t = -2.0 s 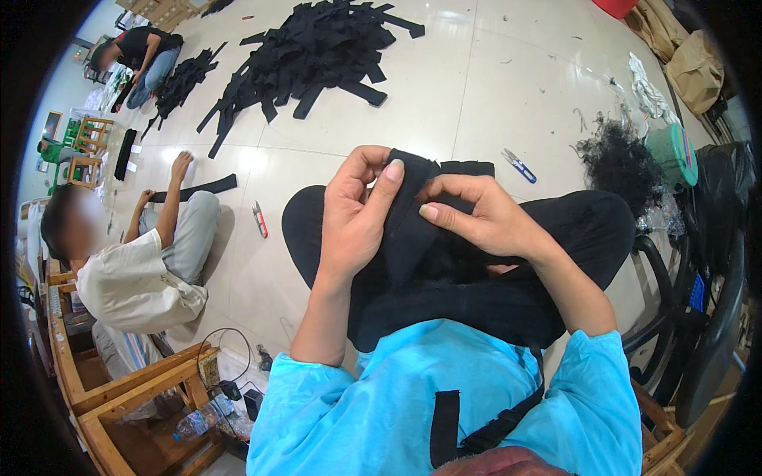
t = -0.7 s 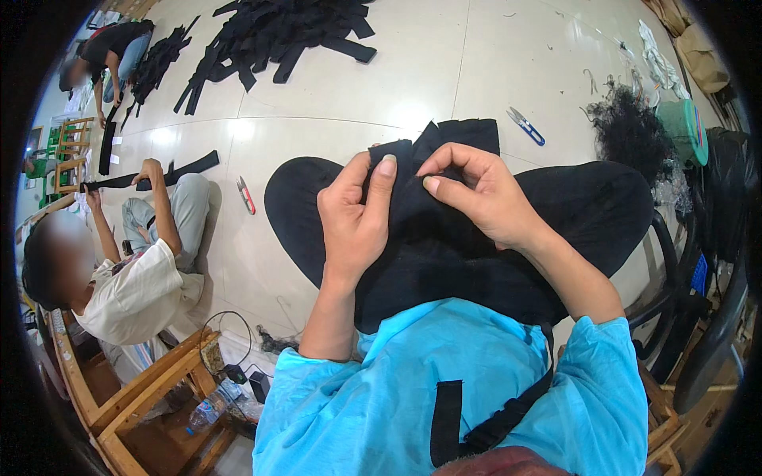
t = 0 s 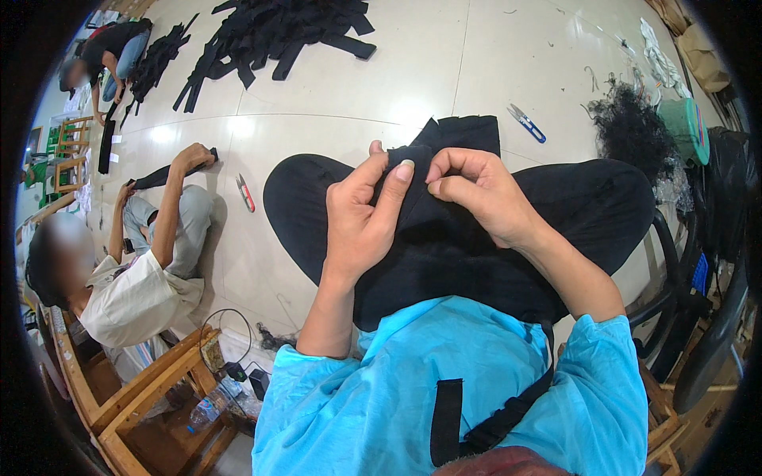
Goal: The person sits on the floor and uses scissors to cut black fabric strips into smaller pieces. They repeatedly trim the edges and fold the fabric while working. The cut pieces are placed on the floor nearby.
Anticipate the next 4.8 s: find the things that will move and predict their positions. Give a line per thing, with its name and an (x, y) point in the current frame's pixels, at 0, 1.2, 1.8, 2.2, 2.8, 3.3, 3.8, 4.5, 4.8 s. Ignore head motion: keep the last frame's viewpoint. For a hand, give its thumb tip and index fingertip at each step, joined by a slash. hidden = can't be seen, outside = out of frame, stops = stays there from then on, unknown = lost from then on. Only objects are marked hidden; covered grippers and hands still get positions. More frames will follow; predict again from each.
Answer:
black fabric strip: (412, 200) (419, 197) (429, 200) (436, 201) (425, 205) (437, 201) (433, 214) (415, 211) (410, 210)
black thread: hidden hidden hidden hidden hidden hidden hidden (522, 104) (530, 78)
left hand: (403, 166)/(402, 180) (425, 188)/(430, 183) (434, 197)/(434, 190) (445, 207)/(441, 196) (420, 210)/(419, 201) (436, 217)/(433, 208) (438, 246)/(429, 229) (396, 238)/(391, 232) (393, 229)/(393, 220)
right hand: (434, 183)/(429, 189) (444, 188)/(438, 166) (471, 134)/(468, 136) (557, 78)/(543, 90) (445, 204)/(482, 202) (556, 82)/(552, 111) (472, 233)/(496, 209) (564, 57)/(586, 78) (536, 62)/(528, 70)

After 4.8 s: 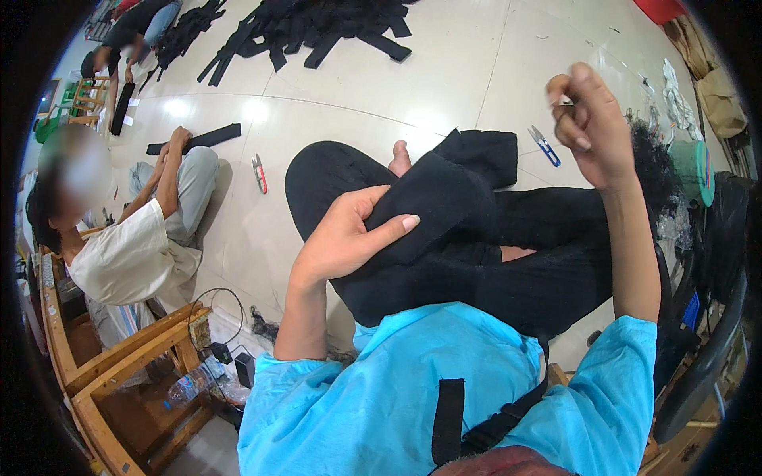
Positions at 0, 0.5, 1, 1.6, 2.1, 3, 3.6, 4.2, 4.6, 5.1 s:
black fabric strip: (433, 208) (427, 216) (437, 214) (434, 229) (381, 199) hidden hidden hidden hidden hidden
long black fabric panel: (483, 155) (483, 155) (483, 155) (483, 155) (483, 155) (483, 155) (528, 163) (524, 164) (519, 161) (587, 181)
black thread: (562, 102) (470, 155) (602, 85) hidden hidden hidden (678, 165) (670, 164) hidden hidden
left hand: (416, 224)/(415, 216) (407, 256)/(404, 246) (414, 249)/(403, 249) (408, 247)/(391, 249) (346, 210)/(350, 222) (342, 1)/(326, 4) (487, 194)/(469, 169) (486, 192)/(477, 163) (480, 191)/(472, 177) (488, 162)/(507, 156)
right hand: (569, 89)/(561, 95) (472, 158)/(516, 160) (601, 82)/(623, 95) (649, 100)/(661, 115) (676, 162)/(674, 173) (676, 186)/(673, 183) (685, 184)/(681, 164) (672, 169)/(677, 168) (685, 145)/(689, 142) (513, 114)/(493, 127)

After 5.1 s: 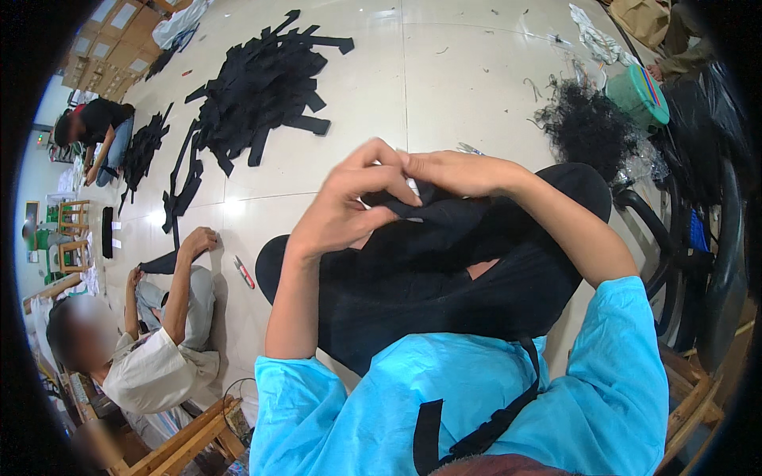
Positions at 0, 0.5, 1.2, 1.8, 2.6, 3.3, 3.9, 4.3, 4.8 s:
long black fabric panel: (429, 220) (387, 215) (340, 201) (397, 195) (340, 178) (329, 206) (339, 188) (321, 186) (295, 160)
blue thread snips: (472, 150) (472, 150) (472, 150) (472, 150) (472, 150) (414, 114) (363, 124) (398, 100) (436, 8)
left hand: (396, 213)/(406, 203) (359, 163)/(397, 163) (232, 154)/(253, 141) (394, 176)/(396, 157) (341, 134)/(360, 135) (276, 135)/(290, 148) (274, 130)/(288, 133) (315, 139)/(323, 127) (307, 126)/(327, 112)
right hand: (404, 159)/(406, 171) (404, 153)/(412, 160) (429, 195)/(438, 181) (406, 185)/(391, 154) (455, 131)/(459, 123) (415, 129)/(419, 117) (359, 156)/(355, 142) (381, 137)/(389, 120) (401, 55)/(405, 40)

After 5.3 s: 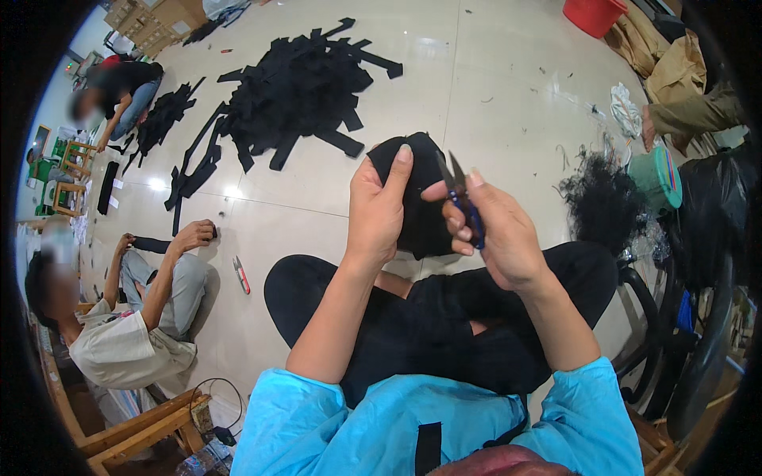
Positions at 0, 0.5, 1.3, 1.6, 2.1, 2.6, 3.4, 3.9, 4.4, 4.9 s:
long black fabric panel: (419, 196) (419, 203) (427, 214) (425, 213) (424, 216) (426, 218) (437, 220) stops
blue thread snips: (461, 198) (444, 200) (449, 194) (447, 198) (448, 205) (450, 208) (481, 179) (487, 174) stops
left hand: (406, 146)/(422, 153) (411, 163)/(431, 177) (430, 176)/(438, 178) (426, 177)/(431, 175) (425, 182)/(429, 176) (425, 183)/(427, 176) (430, 180)/(439, 190) (415, 170)/(430, 183) (415, 172)/(431, 182) (432, 181)/(441, 185)
right hand: (476, 168)/(437, 192) (458, 182)/(427, 212) (462, 180)/(441, 212) (459, 182)/(437, 214) (460, 185)/(438, 217) (459, 185)/(441, 219) (455, 194)/(448, 194) (459, 184)/(455, 192) stops

